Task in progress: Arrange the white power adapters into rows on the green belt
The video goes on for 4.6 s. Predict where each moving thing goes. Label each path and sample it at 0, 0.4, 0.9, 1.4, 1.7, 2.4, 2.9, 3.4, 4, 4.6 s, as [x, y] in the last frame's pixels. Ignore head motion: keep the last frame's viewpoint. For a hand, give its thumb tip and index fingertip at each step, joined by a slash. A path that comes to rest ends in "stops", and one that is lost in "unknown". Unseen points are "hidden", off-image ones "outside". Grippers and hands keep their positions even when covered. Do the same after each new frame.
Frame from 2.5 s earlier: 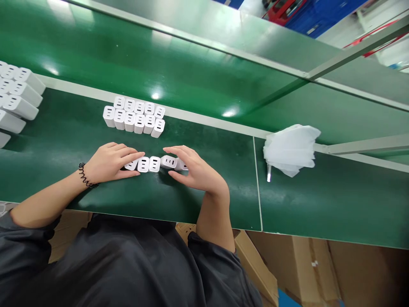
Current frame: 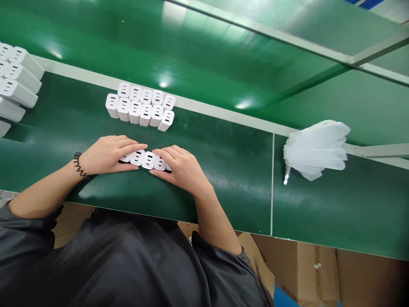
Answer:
white power adapter: [126, 157] [115, 153] [116, 153] [118, 153] [117, 153] [116, 156] hidden hidden [109, 149] [109, 149]
white power adapter: [137, 157] [126, 154] [126, 154] [126, 154] [126, 154] [126, 155] [131, 157] [132, 158] [126, 195] [126, 187]
white power adapter: [160, 163] [149, 160] [149, 161] [149, 161] [149, 161] [149, 161] [154, 162] [154, 161] [141, 198] [142, 193]
left hand: [138, 166]/[145, 148] [127, 169]/[140, 136] [115, 164]/[128, 141] [114, 163]/[124, 146] [120, 165]/[126, 147] [129, 163]/[134, 148] [134, 166]/[141, 148] [136, 168]/[143, 149] [128, 200]/[132, 187] [137, 174]/[133, 160]
right hand: [150, 170]/[152, 154] [148, 172]/[149, 151] [148, 169]/[148, 153] [148, 168]/[149, 153] [148, 168]/[150, 153] [148, 168]/[151, 153] [152, 168]/[153, 153] [150, 169]/[153, 154] [137, 209]/[148, 192] [168, 170]/[171, 155]

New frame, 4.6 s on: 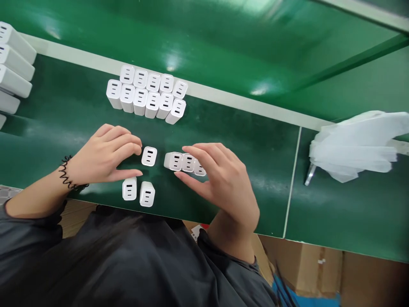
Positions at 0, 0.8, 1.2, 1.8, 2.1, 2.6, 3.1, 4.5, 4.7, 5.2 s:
white power adapter: [110, 145] [110, 145] [110, 145] [110, 145] [110, 145] [110, 145] [110, 145] [117, 151] [133, 155] [132, 155]
white power adapter: [130, 188] [130, 188] [132, 190] [134, 196] [123, 199] [40, 150] hidden hidden hidden hidden
white power adapter: [149, 156] [114, 167] [113, 185] hidden hidden hidden hidden hidden hidden hidden
white power adapter: [147, 194] [147, 194] [146, 198] [145, 194] [136, 194] [58, 145] [38, 131] hidden hidden hidden
white power adapter: [174, 161] [174, 161] [174, 161] [174, 161] [174, 161] [174, 161] [174, 161] [164, 158] [149, 155] [146, 155]
white power adapter: [188, 163] [188, 163] [188, 163] [188, 163] [188, 163] [188, 163] [188, 163] [179, 158] [162, 158] [158, 157]
white power adapter: [200, 168] [200, 168] [200, 168] [200, 168] [200, 168] [200, 168] [200, 168] [191, 163] [173, 162] [170, 162]
left hand: [141, 174]/[137, 158] [111, 177]/[125, 160] [112, 194]/[123, 176] [148, 204]/[151, 175] [139, 201]/[138, 182] [66, 150]/[57, 133] [42, 136]/[39, 116] [127, 160]/[122, 134] [140, 169]/[138, 145] [139, 168]/[143, 148]
right hand: [177, 170]/[180, 153] [148, 225]/[167, 213] [142, 211]/[141, 182] [209, 162]/[208, 149] [222, 140]/[224, 126] [199, 142]/[207, 125] [189, 147]/[199, 125] [176, 170]/[175, 150] [157, 169]/[161, 149] [152, 168]/[156, 147]

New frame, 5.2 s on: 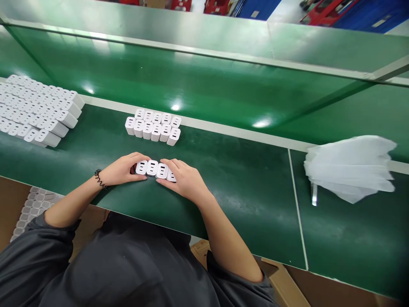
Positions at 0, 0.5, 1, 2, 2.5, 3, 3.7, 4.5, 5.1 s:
white power adapter: [141, 168] [142, 169] [143, 168] [144, 172] [147, 167] [188, 150] [196, 148] stops
white power adapter: [152, 168] [153, 170] [154, 169] [154, 172] [153, 171] [193, 160] [204, 157] stops
white power adapter: [162, 171] [163, 173] [164, 174] [164, 176] [181, 170] [199, 164] [212, 165] stops
white power adapter: [172, 175] [173, 176] [175, 177] [174, 179] [189, 174] [205, 168] [222, 172] stops
white power adapter: [139, 128] [139, 128] [139, 128] [139, 128] [139, 128] [139, 128] [140, 134] [143, 160] [143, 158]
white power adapter: [147, 130] [147, 130] [147, 130] [147, 130] [147, 130] [147, 130] [148, 137] [152, 161] [153, 160]
white power adapter: [156, 131] [156, 131] [156, 131] [156, 131] [156, 131] [156, 131] [156, 139] [162, 163] [162, 163]
white power adapter: [165, 133] [165, 133] [165, 133] [165, 133] [165, 133] [165, 133] [165, 140] [172, 165] [172, 165]
white power adapter: [174, 136] [174, 136] [174, 136] [174, 136] [174, 136] [174, 136] [177, 152] [182, 173] [180, 176]
left hand: [146, 177]/[150, 162] [151, 176]/[153, 164] [148, 177]/[152, 157] [149, 178]/[154, 163] [143, 179]/[148, 148] [129, 136]/[129, 125] [144, 150]/[152, 137] [150, 172]/[156, 153] [149, 169]/[156, 152]
right hand: [157, 179]/[160, 162] [157, 178]/[162, 165] [163, 182]/[166, 163] [159, 180]/[159, 165] [154, 183]/[141, 172] [193, 163]/[186, 153] [161, 158]/[159, 141] [183, 183]/[183, 152] [185, 179]/[185, 151]

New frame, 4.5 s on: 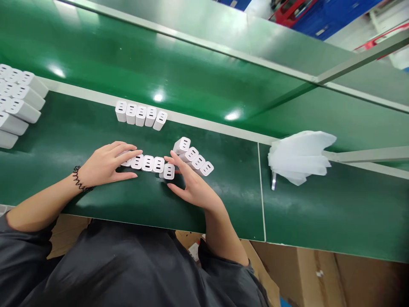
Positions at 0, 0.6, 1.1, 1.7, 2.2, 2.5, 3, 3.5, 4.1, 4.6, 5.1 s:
white power adapter: hidden hidden hidden hidden [113, 158] [113, 158] [113, 158] [113, 158] [114, 159] [114, 159] [119, 165]
white power adapter: [148, 163] [148, 163] [148, 163] [149, 162] [146, 174] [143, 176] [144, 178] [145, 179] [146, 174] [152, 166] [151, 168]
white power adapter: [158, 165] [158, 165] [159, 167] [155, 175] [158, 180] [168, 166] [164, 172] [161, 175] [157, 179] [162, 172] [160, 174]
white power adapter: [168, 171] [167, 175] [164, 179] [165, 183] [166, 190] [168, 178] [158, 185] [158, 171] hidden hidden hidden
left hand: [135, 174]/[141, 153] [133, 171]/[141, 152] [135, 174]/[143, 155] [139, 177]/[150, 163] [146, 184]/[145, 174] [138, 185]/[150, 189] [147, 183]/[150, 182] [150, 188]/[147, 184] [138, 181]/[138, 157] [123, 173]/[130, 147] [133, 172]/[136, 156]
right hand: [170, 183]/[170, 152] [171, 178]/[171, 150] [171, 178]/[155, 163] [165, 189]/[156, 167] [166, 194]/[156, 175] [163, 182]/[164, 158] [158, 191]/[163, 165] [155, 182]/[159, 161] [148, 185]/[144, 168] [155, 172]/[151, 159] [153, 174]/[147, 162]

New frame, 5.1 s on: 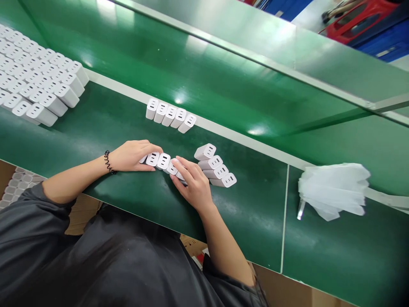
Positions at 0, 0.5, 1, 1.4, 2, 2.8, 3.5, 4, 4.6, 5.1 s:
white power adapter: [143, 159] [141, 156] [141, 156] [145, 160] [144, 168] [144, 168] [144, 164] [142, 163] hidden hidden
white power adapter: [153, 159] [152, 159] [191, 152] [203, 150] stops
white power adapter: [164, 161] [164, 161] [214, 149] [220, 148] stops
white power adapter: [173, 167] [165, 174] [168, 174] [168, 174] [153, 170] [153, 170] [177, 152] [190, 153] stops
white power adapter: [181, 175] [181, 175] [181, 175] [181, 178] [165, 174] [164, 175] [164, 174] [164, 175] [143, 168] [103, 115]
white power adapter: hidden hidden [190, 181] [190, 183] [174, 183] [175, 179] [176, 178] [175, 178] [154, 170] [116, 116]
left hand: [154, 168]/[160, 153] [141, 168]/[157, 142] [140, 166]/[156, 141] [147, 170]/[161, 152] [153, 178]/[165, 160] [153, 177]/[166, 158] [153, 178]/[170, 144] [145, 175]/[160, 154] [151, 176]/[162, 164] [117, 123]/[116, 108]
right hand: [174, 174]/[171, 161] [160, 183]/[157, 166] [188, 162]/[191, 151] [176, 185]/[174, 168] [163, 191]/[161, 163] [164, 185]/[166, 162] [177, 169]/[180, 151] [167, 186]/[169, 166] [178, 161]/[174, 150] [163, 122]/[158, 94]

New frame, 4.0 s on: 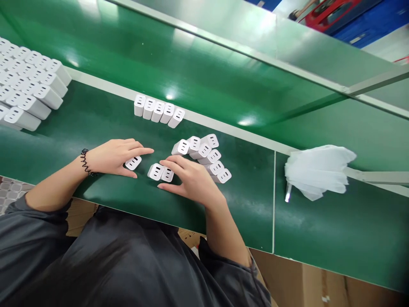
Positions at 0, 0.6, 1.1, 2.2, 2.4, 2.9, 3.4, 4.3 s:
white power adapter: [133, 162] hidden hidden [74, 119] stops
white power adapter: [155, 171] [134, 167] [89, 116] stops
white power adapter: [167, 174] [146, 168] [102, 116] stops
white power adapter: [139, 104] [139, 104] [137, 104] [121, 152] [120, 151] [122, 155] [136, 160] [136, 162]
white power adapter: [149, 107] [149, 107] [146, 108] [132, 158] [133, 158] [133, 158] [144, 164] [144, 164]
white power adapter: [158, 111] [158, 111] [155, 113] [144, 164] [144, 164] [144, 164] [144, 164] [157, 165]
white power adapter: [167, 113] [167, 113] hidden [155, 166] [156, 166] [156, 166] [170, 170] [171, 170]
white power adapter: [176, 118] [176, 118] hidden [168, 174] [171, 173] [171, 172] hidden hidden
left hand: [137, 173]/[151, 151] [143, 174]/[153, 161] [105, 123]/[103, 108] [129, 168]/[139, 143] [121, 157]/[132, 140] [118, 162]/[145, 140] [140, 179]/[158, 147] [146, 174]/[155, 153]
right hand: [160, 183]/[161, 163] [167, 156]/[163, 145] [152, 118]/[144, 91] [162, 177]/[156, 156] [164, 173]/[161, 153] [165, 183]/[161, 161] [162, 177]/[162, 157] [157, 178]/[159, 151]

